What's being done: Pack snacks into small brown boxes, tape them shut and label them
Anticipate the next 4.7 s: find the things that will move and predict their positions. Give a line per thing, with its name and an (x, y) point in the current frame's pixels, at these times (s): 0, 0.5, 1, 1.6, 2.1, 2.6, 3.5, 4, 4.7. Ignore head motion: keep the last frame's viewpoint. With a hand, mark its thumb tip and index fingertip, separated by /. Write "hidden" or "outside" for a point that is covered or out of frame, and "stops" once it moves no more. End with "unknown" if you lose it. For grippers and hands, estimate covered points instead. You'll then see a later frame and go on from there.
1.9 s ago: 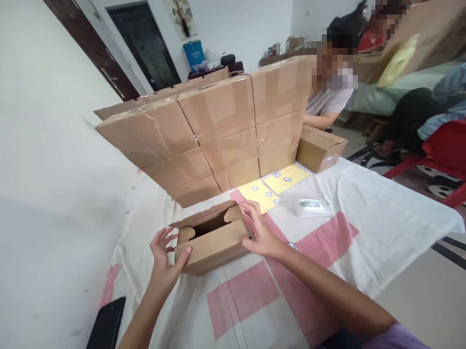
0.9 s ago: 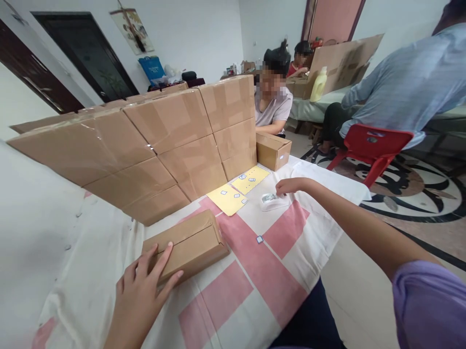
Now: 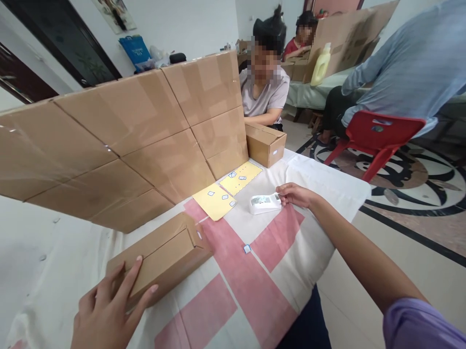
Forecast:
small brown cardboard box: hidden hidden (163, 252) (163, 238) (172, 259) (163, 264) (154, 270) (159, 266) (163, 263)
strip of clear tape: hidden hidden (285, 180) (155, 236) (158, 238) (153, 244) (145, 251) (156, 246) (163, 248)
right hand: (279, 195)/(284, 197) (280, 197)/(280, 196) (284, 185)/(287, 186) (149, 238)/(165, 229) (162, 242)/(163, 233) (152, 249)/(156, 238) (141, 256)/(156, 249) (148, 251)/(162, 247) (156, 252)/(169, 239)

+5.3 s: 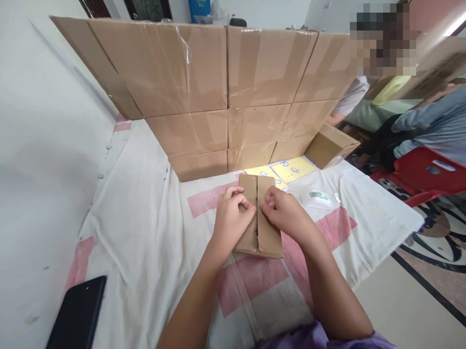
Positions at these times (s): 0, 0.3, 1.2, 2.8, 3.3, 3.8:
small brown cardboard box: (258, 217) (260, 216) (247, 216) hidden (258, 247) (279, 282)
blue-edged white label sticker: (278, 180) (278, 180) (278, 180) (278, 172) (293, 174) (339, 244)
strip of clear tape: (258, 207) (258, 209) hidden hidden hidden (264, 258)
left hand: (249, 206)/(249, 212) (249, 206)/(244, 210) (239, 200)/(238, 191) unknown
right hand: (263, 206)/(270, 204) (264, 208)/(271, 206) (288, 181)/(285, 180) (277, 186)/(274, 185) (289, 174)/(286, 176) (333, 240)/(326, 244)

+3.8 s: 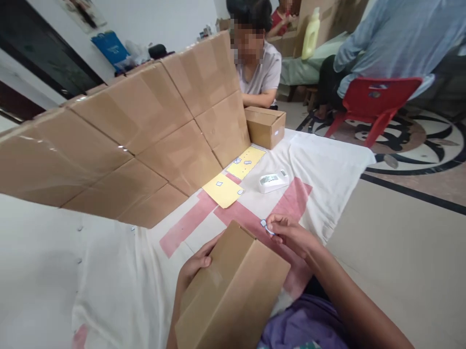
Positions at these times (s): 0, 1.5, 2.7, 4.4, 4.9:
small brown cardboard box: (232, 291) hidden (261, 303) (291, 137) (280, 135)
blue-edged white label sticker: (269, 230) (283, 263) (279, 268) hidden hidden
strip of clear tape: (214, 274) hidden (258, 317) hidden hidden
right hand: (266, 227)/(270, 229) (286, 251)/(286, 254) (297, 263)/(288, 269) (297, 149)/(322, 126) (133, 221)/(132, 204)

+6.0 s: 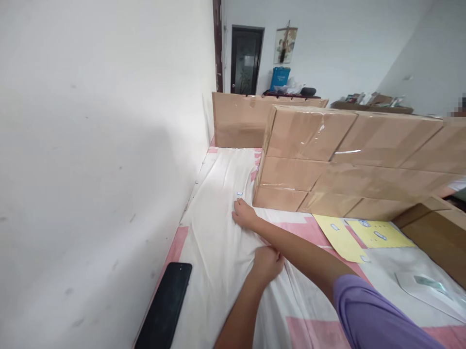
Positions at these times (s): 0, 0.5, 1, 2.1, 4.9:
right hand: (234, 212)/(235, 204) (266, 228)/(259, 220) (276, 230)/(269, 226) (277, 226)/(270, 223) (280, 228)/(273, 227)

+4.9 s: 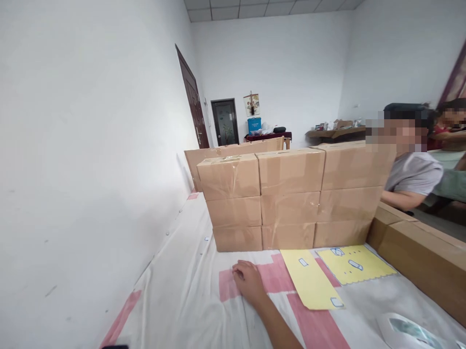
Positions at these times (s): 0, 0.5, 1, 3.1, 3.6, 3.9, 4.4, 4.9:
small brown cardboard box: hidden hidden hidden (227, 192) (224, 195) (217, 202) (176, 224) (202, 256)
purple soft packet: hidden hidden (215, 209) hidden hidden hidden (149, 246) (187, 325)
right hand: (238, 274)/(231, 274) (236, 273)/(231, 276) (203, 274)/(208, 270) (218, 201)/(222, 192) (209, 207)/(214, 205) (202, 216)/(205, 213) (174, 232)/(175, 232) (211, 268)/(217, 276)

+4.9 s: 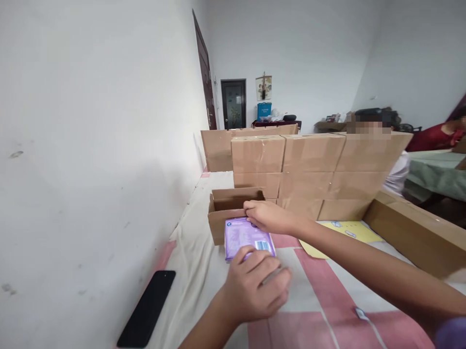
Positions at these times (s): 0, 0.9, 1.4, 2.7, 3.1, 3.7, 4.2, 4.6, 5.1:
small brown cardboard box: (234, 213) (361, 313) (353, 326) (348, 324) (349, 323) (344, 323) (332, 304) (334, 308) (327, 302)
purple soft packet: (248, 238) outside (376, 305) (346, 299) (330, 302) hidden hidden hidden hidden
left hand: (279, 278)/(290, 275) outside/(307, 336) (340, 312)/(308, 275) (319, 308)/(326, 298) (317, 307)/(323, 294) (297, 300)/(281, 265) (282, 276)/(272, 245) (291, 282)/(298, 267) (330, 307)/(314, 270)
right hand: (248, 217)/(252, 223) outside/(359, 272) (347, 283)/(356, 214) (340, 288)/(298, 253) (315, 280)/(314, 287) (387, 314)/(359, 290) (360, 287)/(358, 252) (362, 289)/(347, 280) (409, 269)/(394, 265)

